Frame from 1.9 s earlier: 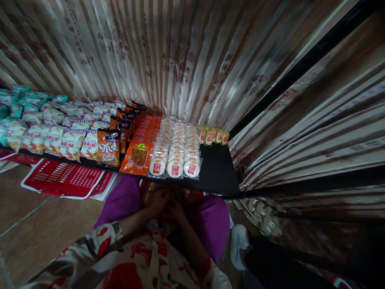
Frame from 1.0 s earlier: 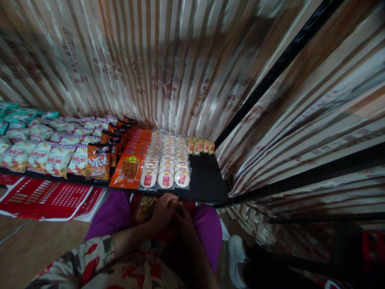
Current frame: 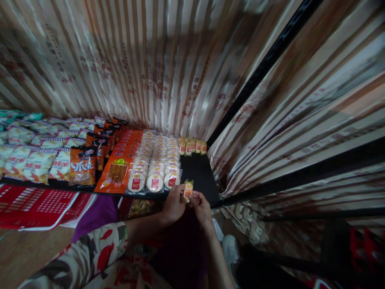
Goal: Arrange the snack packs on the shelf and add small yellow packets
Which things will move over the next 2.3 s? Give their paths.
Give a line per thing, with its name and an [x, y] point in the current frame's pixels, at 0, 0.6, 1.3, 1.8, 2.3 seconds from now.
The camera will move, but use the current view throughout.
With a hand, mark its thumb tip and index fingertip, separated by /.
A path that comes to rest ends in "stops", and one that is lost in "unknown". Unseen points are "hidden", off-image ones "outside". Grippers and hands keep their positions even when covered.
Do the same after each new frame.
small yellow snack packet: [188, 190] [195, 178] [200, 167] [200, 160] [200, 155]
left hand: [180, 198]/[186, 187] [193, 185]/[194, 180] [200, 173]/[199, 169] [199, 166]/[200, 164] unknown
right hand: [189, 195]/[190, 194] [197, 183]/[197, 181] [200, 173]/[200, 170] [199, 167]/[200, 163] [199, 162]/[201, 159]

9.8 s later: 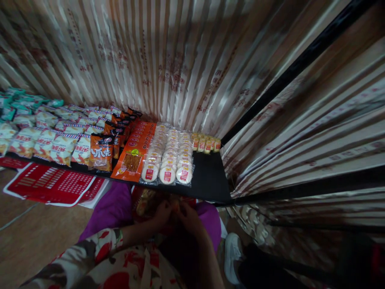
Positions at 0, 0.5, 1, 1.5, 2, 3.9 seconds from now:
small yellow snack packet: [176, 206] [197, 200] [210, 185] [213, 181] [214, 173] [218, 148]
left hand: [171, 208]/[171, 208] [189, 202]/[191, 202] [206, 190]/[207, 190] [210, 186]/[211, 186] [214, 179]/[215, 179] [214, 156]/[218, 157]
right hand: [178, 210]/[176, 207] [200, 206]/[197, 199] [212, 190]/[210, 185] [217, 186]/[215, 182] [218, 179]/[217, 175] [216, 154]/[218, 151]

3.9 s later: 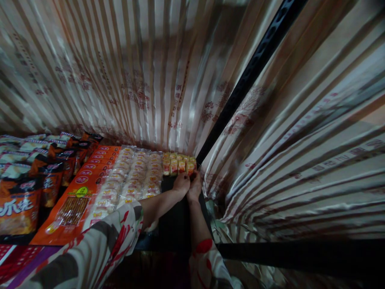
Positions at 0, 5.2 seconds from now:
left hand: [187, 180]/[192, 180] [130, 247]/[134, 245]

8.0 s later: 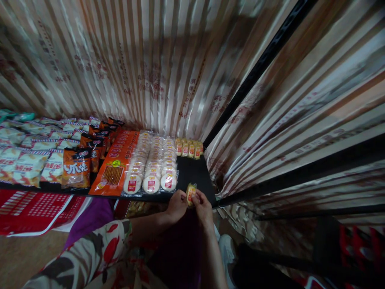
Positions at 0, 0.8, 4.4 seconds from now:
small yellow snack packet: [191, 194] [196, 183] [182, 153]
left hand: [186, 198]/[187, 199] [191, 187]/[192, 189] unknown
right hand: [192, 194]/[192, 190] [196, 187]/[196, 182] [181, 159]/[181, 158]

